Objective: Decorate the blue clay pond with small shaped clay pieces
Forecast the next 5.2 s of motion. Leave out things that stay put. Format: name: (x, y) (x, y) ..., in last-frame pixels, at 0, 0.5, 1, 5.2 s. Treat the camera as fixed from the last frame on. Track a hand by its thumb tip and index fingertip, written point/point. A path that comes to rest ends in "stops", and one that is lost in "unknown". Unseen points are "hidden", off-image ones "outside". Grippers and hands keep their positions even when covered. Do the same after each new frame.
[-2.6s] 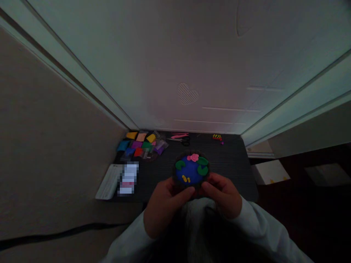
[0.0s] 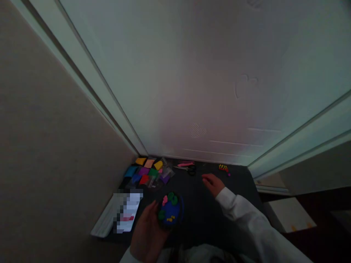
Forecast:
blue clay pond with lily pads and dark rim: (169, 209) (151, 202) (134, 195) (235, 224)
pink tweezers: (187, 164) (187, 164) (190, 164) (267, 238)
right hand: (203, 180)/(201, 177) (186, 164)/(186, 162) (192, 167)/(193, 165) (282, 258)/outside

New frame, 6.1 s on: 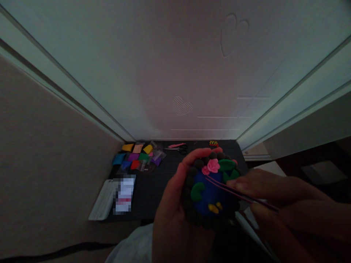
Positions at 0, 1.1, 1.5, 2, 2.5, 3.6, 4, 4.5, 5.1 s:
blue clay pond with lily pads and dark rim: (211, 188) (213, 193) (205, 185) (196, 178) (201, 183) (197, 180) stops
pink tweezers: (242, 195) (245, 194) (249, 196) (258, 186) (239, 184) (248, 191) (260, 187) (256, 191) (251, 193)
left hand: (185, 165)/(206, 152) (189, 168)/(211, 155) (180, 163)/(198, 144) (171, 157)/(191, 143) (175, 161)/(201, 146) (170, 163)/(195, 144) (174, 159)/(198, 146) stops
right hand: (254, 208)/(248, 211) (260, 216)/(257, 223) (264, 217)/(267, 225) (265, 195)/(269, 200) (250, 204)/(248, 204) (260, 214)/(250, 220) (279, 206)/(286, 199) (270, 210)/(279, 209) (268, 210)/(261, 217)

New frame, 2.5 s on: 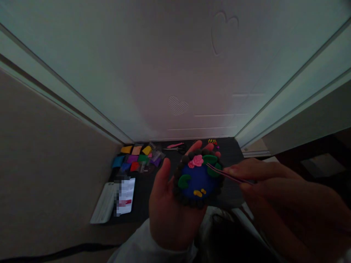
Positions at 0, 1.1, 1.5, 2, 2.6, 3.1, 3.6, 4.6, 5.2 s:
blue clay pond with lily pads and dark rim: (198, 179) (194, 176) (193, 178) (193, 178) (193, 176) (193, 176) (193, 175) (193, 183) (191, 180)
pink tweezers: (236, 178) (246, 185) (257, 180) (253, 183) (249, 187) (252, 178) (244, 184) (234, 193) (234, 199)
left hand: (172, 159)/(197, 143) (166, 161)/(191, 141) (171, 157)/(194, 142) (170, 157)/(194, 142) (171, 156)/(194, 142) (173, 158)/(191, 146) (172, 159)/(187, 148) stops
right hand: (247, 198)/(245, 197) (259, 207)/(248, 213) (277, 197)/(282, 189) (268, 203)/(275, 199) (266, 203)/(259, 209) (264, 190)/(267, 186) unknown

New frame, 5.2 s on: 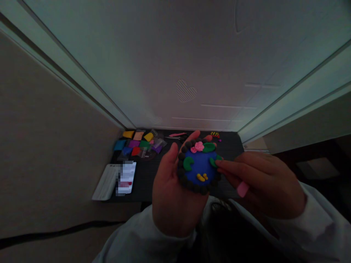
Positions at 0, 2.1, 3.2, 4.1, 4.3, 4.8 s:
blue clay pond with lily pads and dark rim: (199, 167) (146, 158) (185, 170) (190, 174) stops
pink tweezers: (242, 188) hidden (258, 166) (252, 173) (249, 172) (237, 167)
small dark clay ball: hidden hidden (221, 164) (216, 168) (216, 167) (211, 163)
left hand: (178, 145)/(198, 132) (126, 150)/(139, 138) (159, 146)/(186, 132) (164, 149)/(196, 138) (167, 149)/(195, 136) (172, 149)/(192, 138)
right hand: (224, 178)/(217, 166) (194, 160)/(197, 157) (227, 175)/(229, 164) (221, 178)/(217, 168) (221, 175)/(218, 167) (216, 171)/(211, 164)

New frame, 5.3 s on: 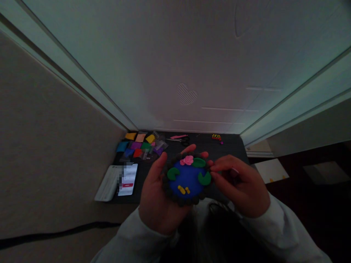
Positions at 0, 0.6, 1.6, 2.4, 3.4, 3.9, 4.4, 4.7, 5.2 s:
blue clay pond with lily pads and dark rim: (187, 178) (187, 177) (189, 186) (190, 186) (192, 187) (194, 189) (192, 187) stops
pink tweezers: (234, 173) (232, 171) (220, 166) (219, 164) (217, 162) (216, 163) (216, 162) (218, 166) (219, 165)
left hand: (171, 156)/(192, 145) (172, 157)/(192, 147) (179, 163)/(197, 156) (178, 163)/(199, 158) (184, 165)/(201, 158) (186, 167)/(203, 159) (183, 166)/(200, 158) stops
right hand: (215, 177)/(213, 173) (215, 174)/(211, 168) (205, 168)/(208, 182) (208, 163)/(205, 178) (204, 163)/(202, 175) (201, 167)/(201, 177) (207, 163)/(200, 175) (205, 171)/(204, 180) (203, 171)/(204, 180)

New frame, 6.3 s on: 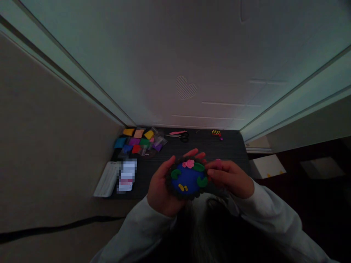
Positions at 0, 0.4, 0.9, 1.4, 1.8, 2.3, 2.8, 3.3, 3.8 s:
blue clay pond with lily pads and dark rim: (187, 178) (186, 178) (185, 176) (184, 172) stops
pink tweezers: (218, 164) (220, 165) (223, 164) (223, 168) (214, 170) (213, 169) (212, 169) (211, 170) (210, 173)
left hand: (177, 158)/(195, 150) (177, 158)/(194, 151) (175, 157)/(190, 149) (173, 157)/(188, 148) (171, 155)/(185, 146) stops
right hand: (206, 172)/(204, 177) (204, 174)/(205, 181) (208, 172)/(206, 168) (209, 170)/(208, 167) (201, 176)/(198, 177) (200, 174)/(203, 178) (198, 177)/(199, 179) (198, 177)/(199, 180) (196, 182)/(199, 183)

